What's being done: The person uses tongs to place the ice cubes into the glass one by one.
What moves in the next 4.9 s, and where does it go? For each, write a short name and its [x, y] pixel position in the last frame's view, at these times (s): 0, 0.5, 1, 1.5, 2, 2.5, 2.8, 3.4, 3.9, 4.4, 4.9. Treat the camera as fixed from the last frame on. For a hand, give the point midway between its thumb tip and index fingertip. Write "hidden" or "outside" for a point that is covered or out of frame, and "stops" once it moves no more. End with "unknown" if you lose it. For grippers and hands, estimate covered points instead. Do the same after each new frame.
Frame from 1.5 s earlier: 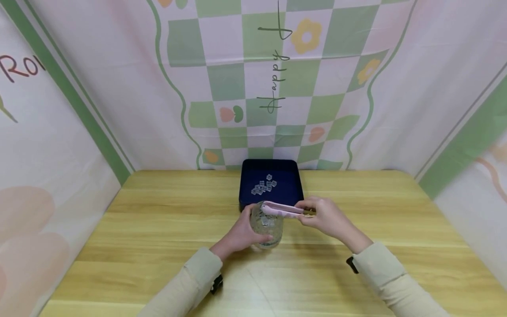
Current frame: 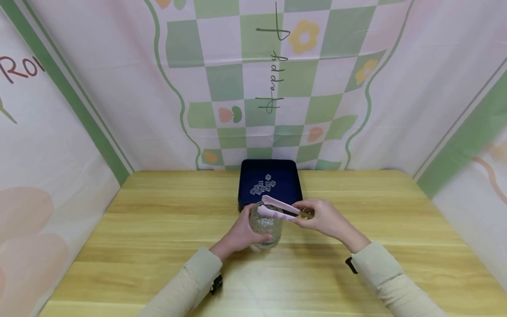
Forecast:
pink tongs: [282, 210] [285, 187] [288, 180] [286, 183] [283, 184] [282, 185] [282, 186] [287, 181] [288, 189] [287, 209] [284, 212]
clear ice cube: [273, 183] [273, 183] [273, 183] [273, 183] [273, 183] [272, 183] [273, 182] [273, 177] [269, 184] [266, 205] [264, 210]
right hand: [303, 214] [305, 192] [306, 186] [304, 189] [301, 189] [300, 191] [300, 191] [306, 189] [308, 194] [308, 210] [305, 213]

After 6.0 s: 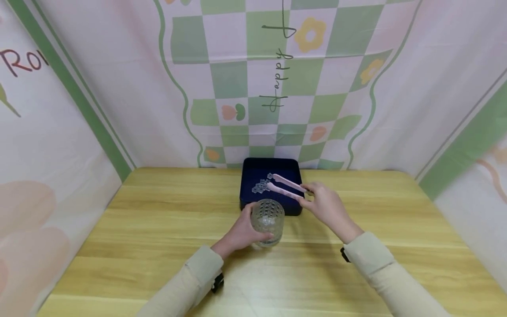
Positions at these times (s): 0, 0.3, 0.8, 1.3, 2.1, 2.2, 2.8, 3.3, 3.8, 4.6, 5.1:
pink tongs: [289, 187] [289, 185] [287, 185] [284, 188] [281, 189] [281, 189] [285, 186] [289, 185] [286, 196] [285, 211] [286, 211]
clear ice cube: [269, 188] [269, 188] [269, 188] [269, 188] [268, 187] [268, 187] [270, 183] [273, 179] [266, 191] [264, 209] hidden
right hand: [310, 193] [309, 189] [305, 189] [300, 192] [299, 194] [299, 194] [303, 190] [311, 189] [309, 199] [307, 213] [308, 213]

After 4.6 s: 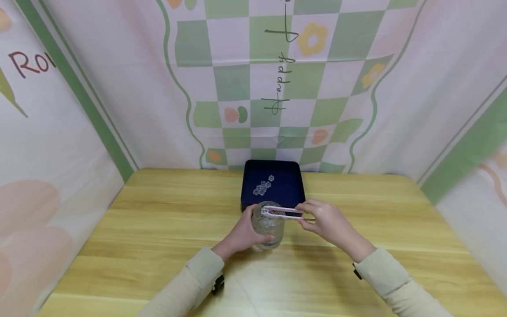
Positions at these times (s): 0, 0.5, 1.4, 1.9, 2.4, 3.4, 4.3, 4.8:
pink tongs: [286, 213] [286, 213] [284, 213] [281, 186] [287, 173] [281, 179] [280, 181] [285, 177]
right hand: [308, 215] [308, 214] [304, 215] [302, 191] [303, 179] [298, 184] [299, 188] [303, 184]

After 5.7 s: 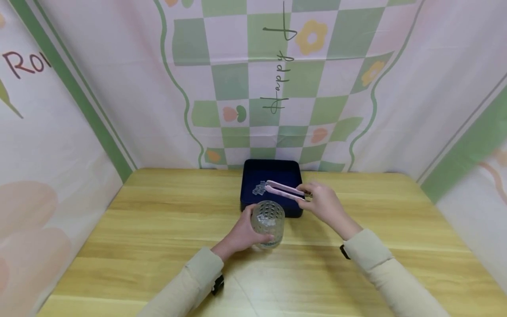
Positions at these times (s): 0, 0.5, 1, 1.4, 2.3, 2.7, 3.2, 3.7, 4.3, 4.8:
pink tongs: [288, 191] [290, 207] [290, 211] [291, 212] [288, 181] [283, 182] [281, 185] [279, 186] [280, 186] [284, 183]
clear ice cube: [269, 185] [269, 203] [269, 207] hidden hidden hidden hidden hidden hidden hidden
right hand: [309, 196] [310, 209] [311, 213] [311, 214] [308, 187] [301, 187] [299, 192] [298, 193] [298, 193] [304, 190]

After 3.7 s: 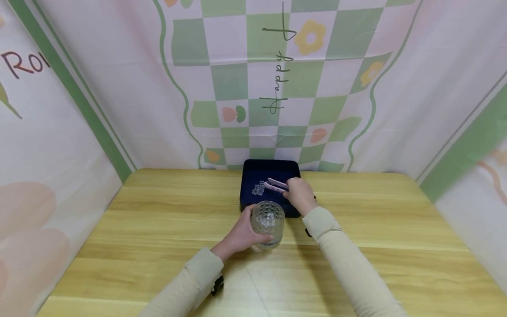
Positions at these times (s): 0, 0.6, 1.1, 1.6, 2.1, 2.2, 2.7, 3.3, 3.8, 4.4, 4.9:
pink tongs: [279, 186] [279, 186] [284, 183] [290, 189] [291, 207] [291, 210] [293, 215] [292, 216] [290, 195] [280, 188] [273, 192]
clear ice cube: [268, 183] [268, 182] [271, 179] [273, 183] [270, 202] [270, 205] [270, 211] hidden hidden hidden hidden
right hand: [298, 193] [297, 193] [303, 190] [311, 194] [313, 211] [314, 214] [313, 219] [313, 219] [312, 202] [298, 192] [292, 194]

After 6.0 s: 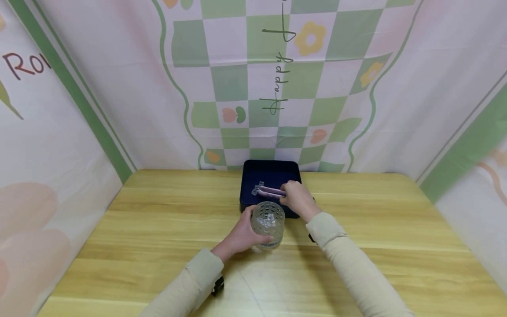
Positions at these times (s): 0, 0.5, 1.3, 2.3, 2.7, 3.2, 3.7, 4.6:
pink tongs: [274, 192] [279, 188] [285, 193] [289, 213] [290, 213] [287, 211] [281, 193] [278, 188]
clear ice cube: [261, 190] [265, 185] [267, 189] [268, 211] hidden hidden hidden hidden
right hand: [293, 196] [297, 192] [307, 197] [310, 215] [311, 216] [308, 214] [302, 197] [297, 190]

